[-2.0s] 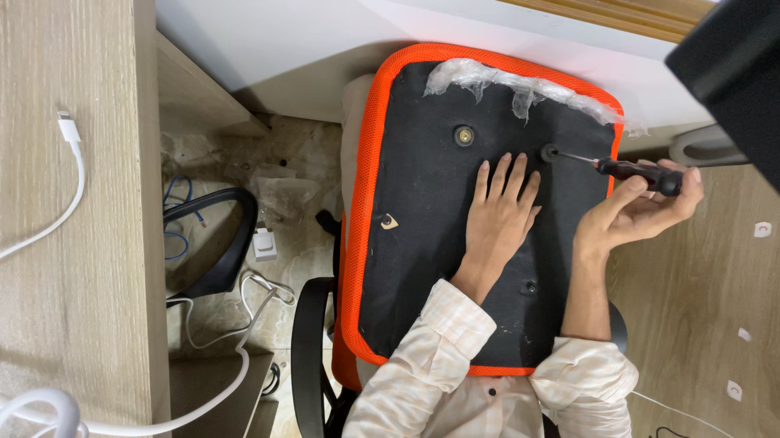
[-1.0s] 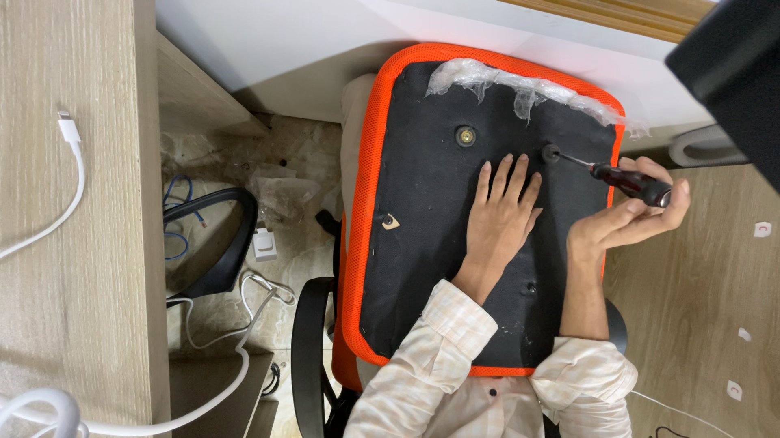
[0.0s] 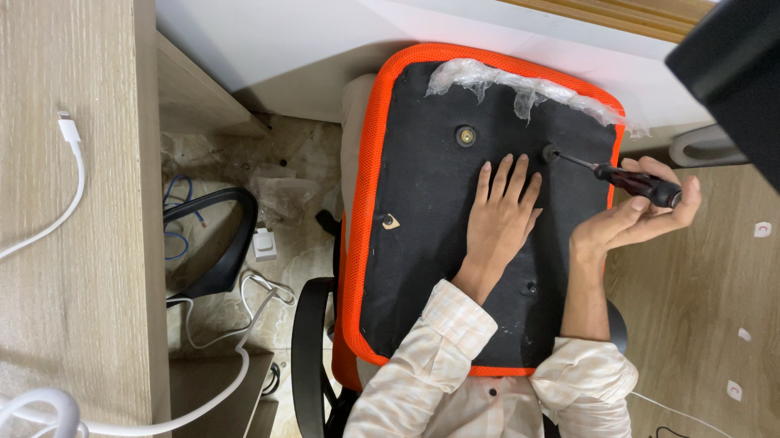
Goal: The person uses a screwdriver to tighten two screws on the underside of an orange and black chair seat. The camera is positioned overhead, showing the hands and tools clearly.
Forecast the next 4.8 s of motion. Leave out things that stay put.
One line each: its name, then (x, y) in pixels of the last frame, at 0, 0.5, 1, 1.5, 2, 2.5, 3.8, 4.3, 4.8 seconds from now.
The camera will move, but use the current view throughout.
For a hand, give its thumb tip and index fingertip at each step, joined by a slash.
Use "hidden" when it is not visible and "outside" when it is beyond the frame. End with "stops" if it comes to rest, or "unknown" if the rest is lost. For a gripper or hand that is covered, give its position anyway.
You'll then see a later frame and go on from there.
dark-handled screwdriver: (619, 178) (615, 178) (607, 178) (611, 178) (607, 180) (604, 183) (574, 190) (540, 197) (571, 187)
right hand: (642, 197)/(694, 180) (637, 196)/(688, 180) (621, 200)/(679, 184) (628, 200)/(686, 187) (623, 200)/(674, 184) (615, 196)/(665, 186) (556, 196)/(592, 192) (525, 191)/(538, 186) (558, 196)/(606, 197)

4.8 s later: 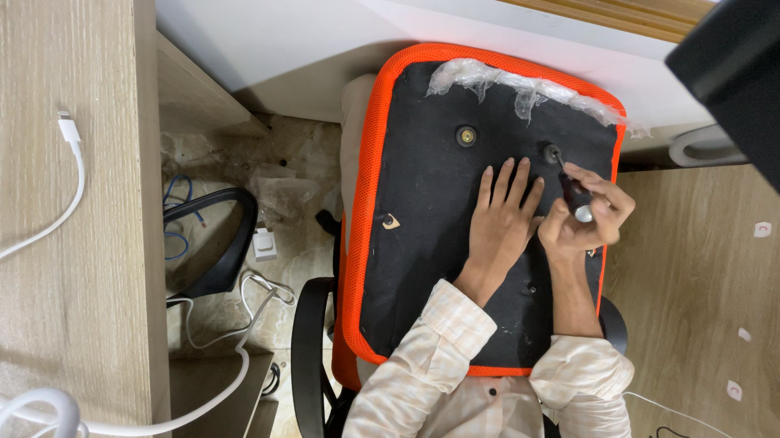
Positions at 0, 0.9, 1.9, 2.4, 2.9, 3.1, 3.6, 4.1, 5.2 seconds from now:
dark-handled screwdriver: (572, 189) (592, 184) (599, 181) (593, 184) (589, 185) (588, 185) (571, 194) (571, 196) (614, 193)
right hand: (558, 197)/(606, 198) (590, 189)/(634, 192) (596, 188)/(658, 189) (579, 182)/(638, 185) (573, 179)/(648, 195) (571, 177)/(641, 184) (551, 177)/(582, 170) (552, 178)/(572, 174) (624, 180)/(654, 172)

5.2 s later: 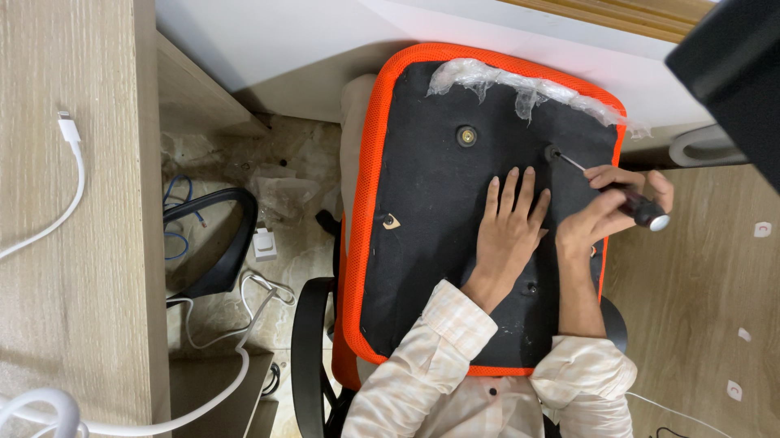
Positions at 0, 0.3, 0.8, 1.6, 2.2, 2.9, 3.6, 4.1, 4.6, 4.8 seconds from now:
dark-handled screwdriver: (614, 193) (609, 189) (630, 186) (628, 182) (625, 178) (628, 182) (620, 182) (591, 183) (615, 180) (616, 181)
right hand: (625, 181)/(655, 173) (621, 201)/(640, 172) (665, 212)/(673, 172) (662, 197)/(655, 172) (652, 200)/(653, 166) (649, 200)/(661, 173) (637, 196)/(646, 176) (583, 191)/(600, 173) (629, 188)/(633, 169) (632, 189)/(636, 170)

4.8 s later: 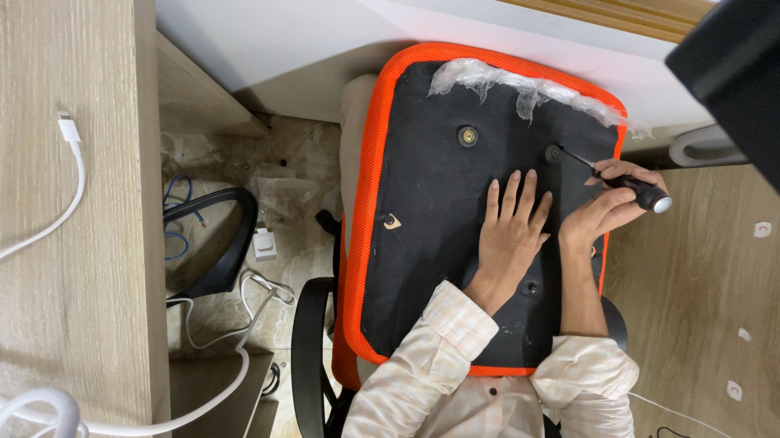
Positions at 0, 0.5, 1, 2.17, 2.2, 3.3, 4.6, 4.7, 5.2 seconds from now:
dark-handled screwdriver: (615, 181) (611, 180) (607, 182) (597, 186) (598, 185) (567, 185) (600, 194) stops
right hand: (631, 189)/(636, 170) (621, 191)/(628, 172) (618, 189)/(630, 167) (587, 188)/(607, 176) (589, 187)/(608, 175) (547, 177)/(563, 166) (602, 186)/(607, 182) (604, 187)/(608, 180) (611, 185)/(612, 179)

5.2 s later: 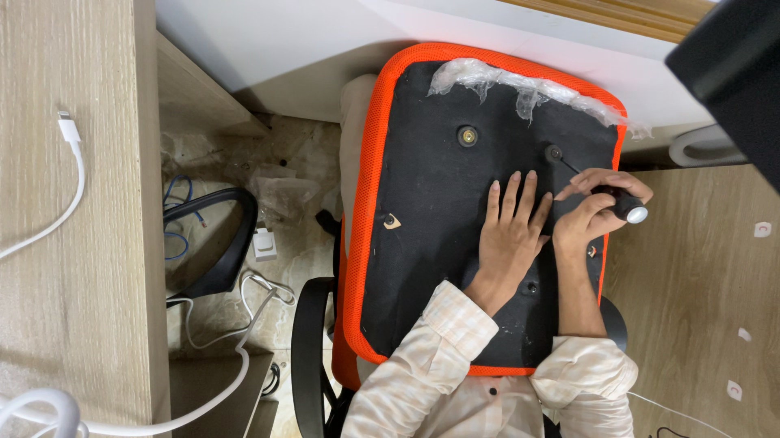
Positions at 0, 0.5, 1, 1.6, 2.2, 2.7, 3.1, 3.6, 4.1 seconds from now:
dark-handled screwdriver: (603, 192) (601, 194) (559, 195) (530, 183) stops
left hand: (548, 239)/(551, 195) (548, 238)/(550, 195) (541, 226)/(541, 187) (544, 226)/(535, 189) stops
right hand: (611, 185)/(612, 179) (606, 189)/(608, 183) (541, 187)/(551, 181) (507, 197)/(510, 176) stops

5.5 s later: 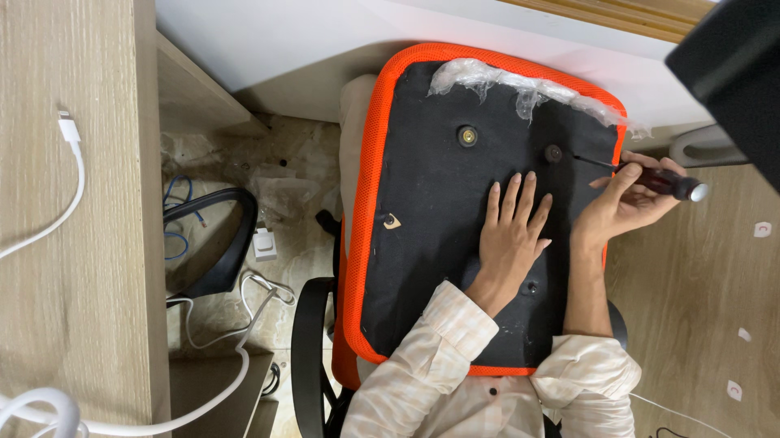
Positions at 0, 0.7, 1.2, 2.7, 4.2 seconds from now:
right hand: (636, 166)/(670, 161) (647, 165)/(661, 166) (644, 165)/(662, 163) (630, 173)/(670, 156) (635, 163)/(648, 149)

